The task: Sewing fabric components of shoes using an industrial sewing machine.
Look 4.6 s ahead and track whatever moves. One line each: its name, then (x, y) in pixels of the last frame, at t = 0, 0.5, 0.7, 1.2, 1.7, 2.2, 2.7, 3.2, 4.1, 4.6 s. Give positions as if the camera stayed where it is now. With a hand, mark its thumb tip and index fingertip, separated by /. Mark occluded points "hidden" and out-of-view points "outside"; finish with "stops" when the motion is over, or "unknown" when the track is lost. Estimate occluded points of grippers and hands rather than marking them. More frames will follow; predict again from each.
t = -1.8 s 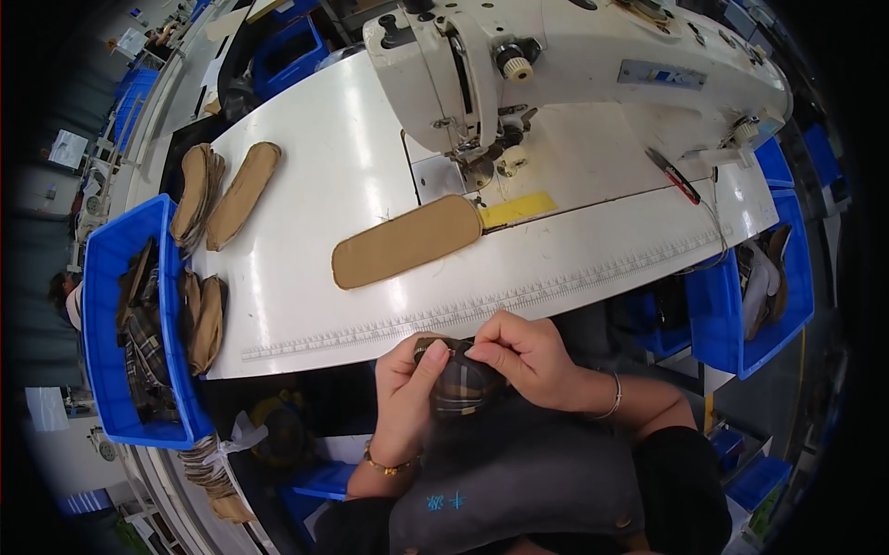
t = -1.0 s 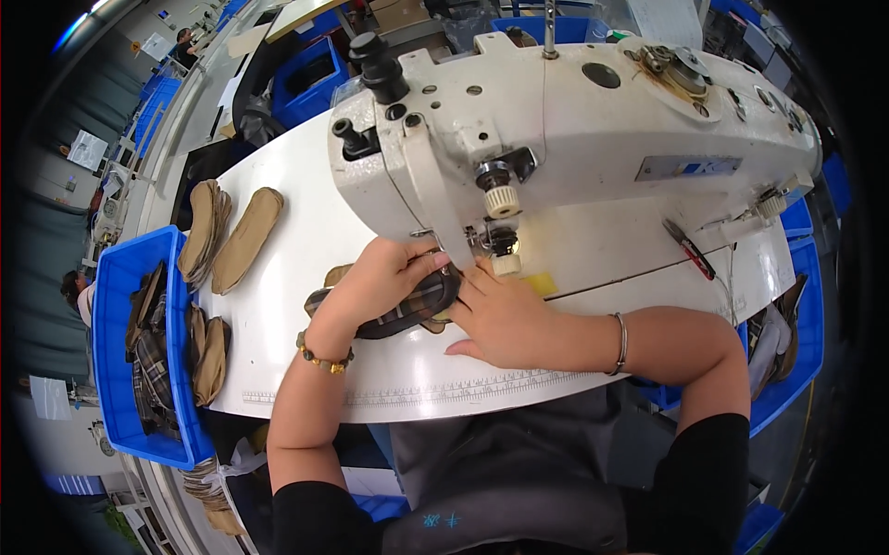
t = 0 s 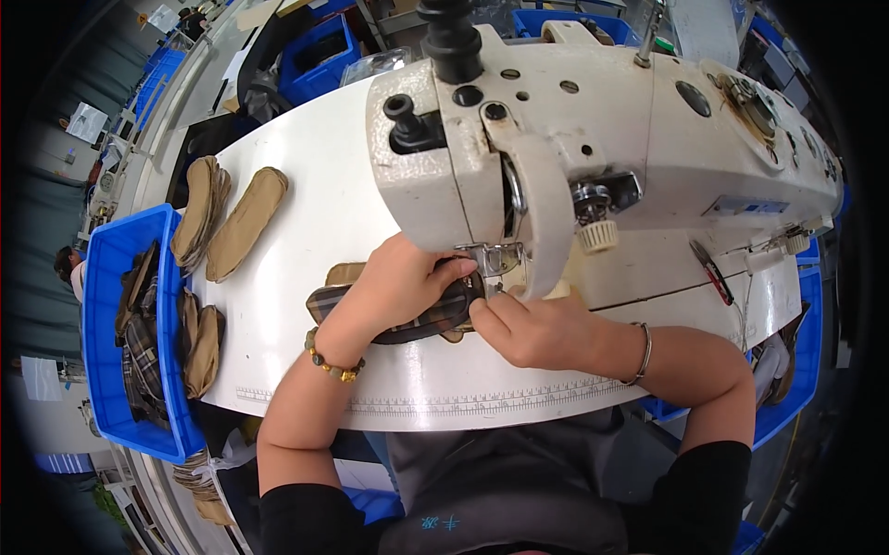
dark plaid fabric shoe upper: (399, 314) (397, 310) (397, 307) (398, 304) (406, 299) (407, 285) (406, 282) (406, 273) (393, 279) (406, 284)
tan fabric sole piece: (389, 287) (388, 285) (390, 283) (390, 281) (391, 281) (392, 268) (390, 263) (392, 257) hidden hidden
left hand: (465, 273)/(460, 265) (464, 278)/(464, 267) (463, 278)/(464, 266) (468, 276)/(464, 258) (465, 260)/(464, 242) (467, 219)/(468, 200) (464, 222)/(467, 201) (463, 283)/(472, 255) (466, 270)/(457, 258) (458, 265)/(433, 267)
right hand: (490, 323)/(494, 312) (491, 334)/(497, 321) (502, 335)/(490, 317) (500, 343)/(496, 321) (511, 319)/(493, 288) (515, 301)/(496, 263) (517, 300)/(500, 264) (518, 292)/(502, 265) (509, 320)/(512, 310) (501, 319)/(510, 315)

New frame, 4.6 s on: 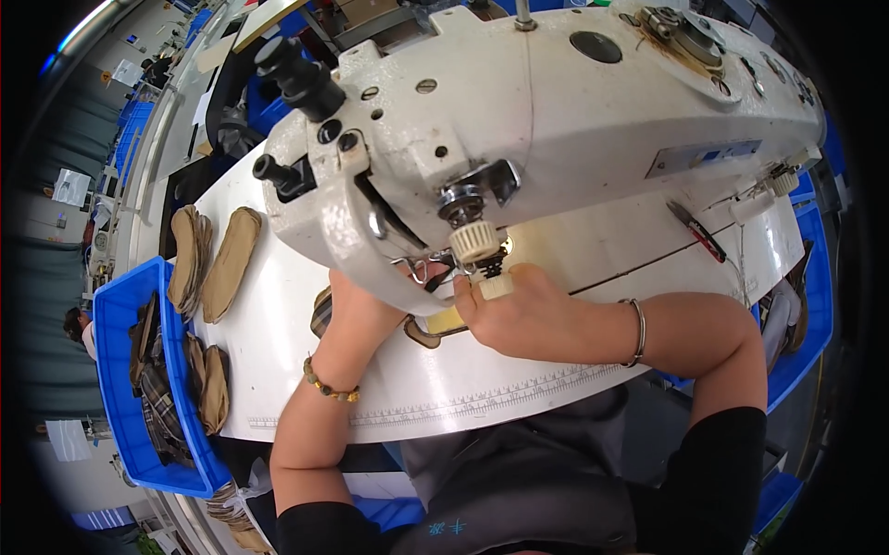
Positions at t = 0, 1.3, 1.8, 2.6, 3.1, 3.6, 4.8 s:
dark plaid fabric shoe upper: (382, 298) (398, 349) (398, 350) (409, 349) (430, 354) (445, 353) (447, 354)
left hand: (430, 271)/(406, 277) (426, 274)/(406, 249) (425, 269)/(412, 240) (440, 264)/(421, 236) (443, 262)/(419, 244) (426, 268)/(411, 249) (427, 317)/(442, 295)
right hand: (482, 317)/(490, 312) (474, 319)/(463, 300) (478, 320)/(473, 307) (475, 315)/(473, 307) (481, 319)/(485, 316) (481, 317)/(490, 316) (483, 373)/(489, 342)

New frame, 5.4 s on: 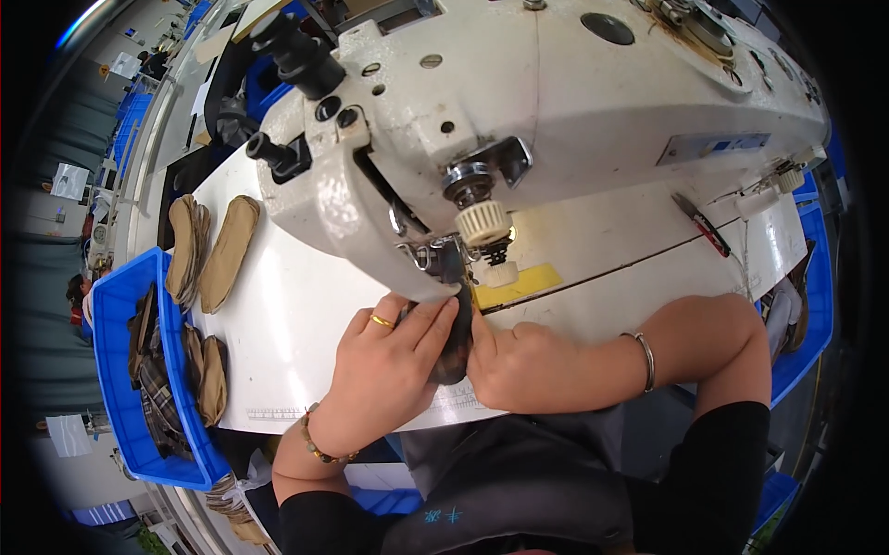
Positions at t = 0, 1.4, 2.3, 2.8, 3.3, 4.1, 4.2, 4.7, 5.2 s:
dark plaid fabric shoe upper: (453, 319) (449, 277) (441, 275) (440, 258) (446, 251) (441, 256) (445, 259) (446, 264) (446, 267)
left hand: (422, 366)/(453, 302) (431, 338)/(449, 286) (432, 294)/(439, 254) (431, 276)/(431, 247) (395, 256)/(393, 240) (439, 275)/(423, 273) (440, 272)/(435, 255) stops
right hand: (499, 364)/(494, 335) (493, 355)/(487, 330) (482, 319)/(491, 310) (464, 260)/(470, 252) (468, 256)/(481, 250) (471, 262)/(474, 257) (469, 262)/(474, 256) (494, 296)/(472, 271) (491, 311)/(463, 276)

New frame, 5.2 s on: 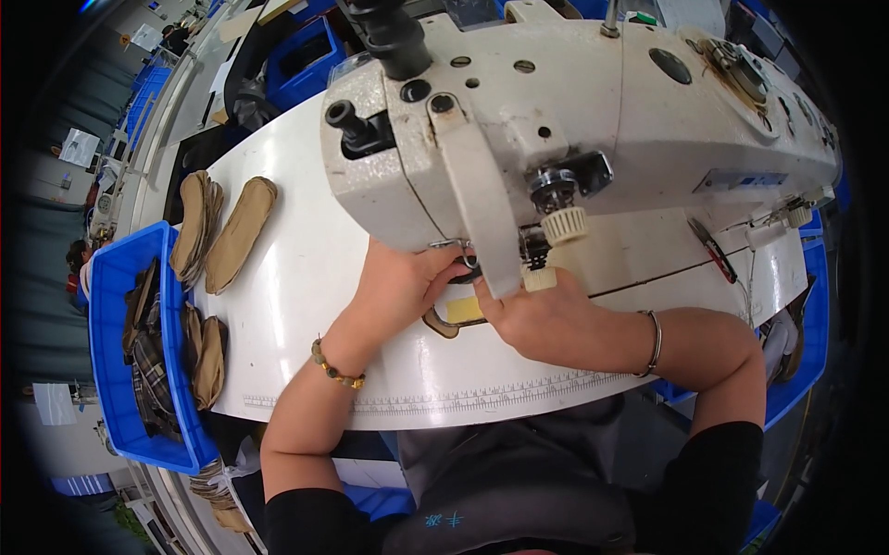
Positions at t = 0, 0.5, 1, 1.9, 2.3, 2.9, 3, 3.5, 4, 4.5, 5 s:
dark plaid fabric shoe upper: (465, 268) (466, 266) (456, 255) (457, 254) (452, 257) hidden hidden hidden (349, 226) (349, 236) (345, 254)
left hand: (458, 274)/(461, 255) (464, 275)/(465, 253) (470, 258)/(461, 229) (471, 260)/(466, 226) (464, 263)/(459, 229) (451, 252)/(452, 217) (452, 253)/(451, 216) (456, 252)/(455, 218) (450, 252)/(450, 224) (461, 250)/(456, 220) (459, 246)/(443, 225)
right hand: (506, 315)/(482, 278) (508, 309)/(487, 276) (515, 287)/(491, 258) (511, 264)/(495, 257) (510, 303)/(487, 271) (503, 291)/(482, 265) (504, 288)/(483, 263) (503, 283)/(483, 261) (505, 300)/(479, 269) (502, 303)/(480, 275) (503, 309)/(498, 296)

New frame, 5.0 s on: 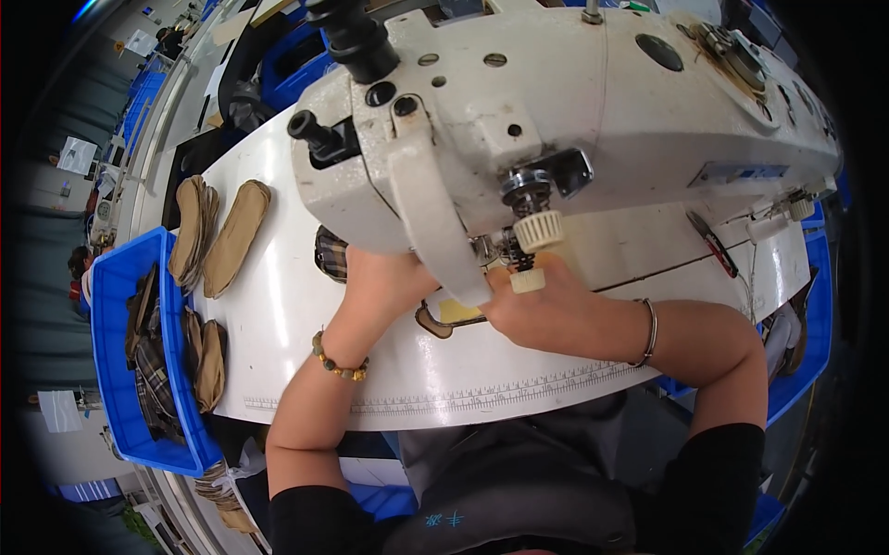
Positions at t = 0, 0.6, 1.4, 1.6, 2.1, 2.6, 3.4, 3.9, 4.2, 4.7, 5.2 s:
dark plaid fabric shoe upper: (339, 255) (335, 253) (331, 250) (337, 256) (361, 272) (359, 272) (340, 255) (409, 299) (401, 289) (373, 294) (377, 295)
left hand: (453, 245)/(436, 224) (436, 276)/(456, 262) (413, 280)/(437, 261) (433, 283)/(455, 263) (440, 301)/(462, 266) (447, 284)/(454, 263) (428, 269)/(418, 255) (415, 299)/(435, 255) (418, 279)/(423, 247) (434, 271)/(455, 262) (442, 275)/(456, 259)
right hand: (499, 308)/(494, 294) (495, 305)/(490, 289) (504, 307)/(510, 304) (493, 301)/(492, 291) (498, 310)/(491, 296) (508, 303)/(502, 288) (472, 263)/(481, 262) (479, 274)/(485, 267) (476, 282)/(481, 272) (496, 295)/(479, 272) (497, 284)/(482, 263)

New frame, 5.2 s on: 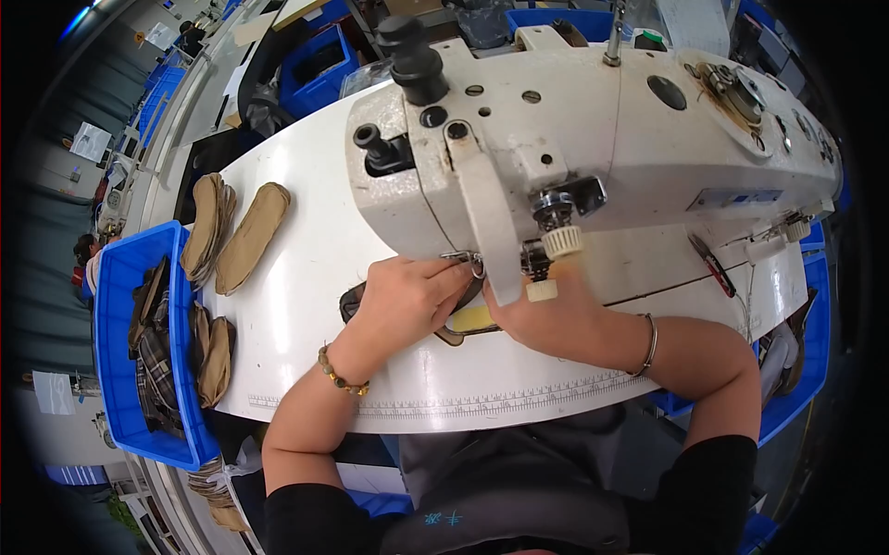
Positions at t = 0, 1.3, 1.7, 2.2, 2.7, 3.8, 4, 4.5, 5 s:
dark plaid fabric shoe upper: (389, 302) (393, 295) (447, 298) (423, 347) (425, 345) (430, 355) (434, 356) (436, 351) (455, 359)
tan fabric sole piece: hidden hidden hidden hidden (448, 348) (449, 360) (451, 358) (458, 356) (477, 368)
right hand: (504, 298)/(491, 277) (504, 316)/(500, 303) (500, 319)/(506, 316) (499, 308)/(507, 307) (504, 309)/(511, 309) (492, 332)/(498, 324) (491, 330)/(498, 324) (488, 330)/(491, 320) (494, 340)/(497, 329)

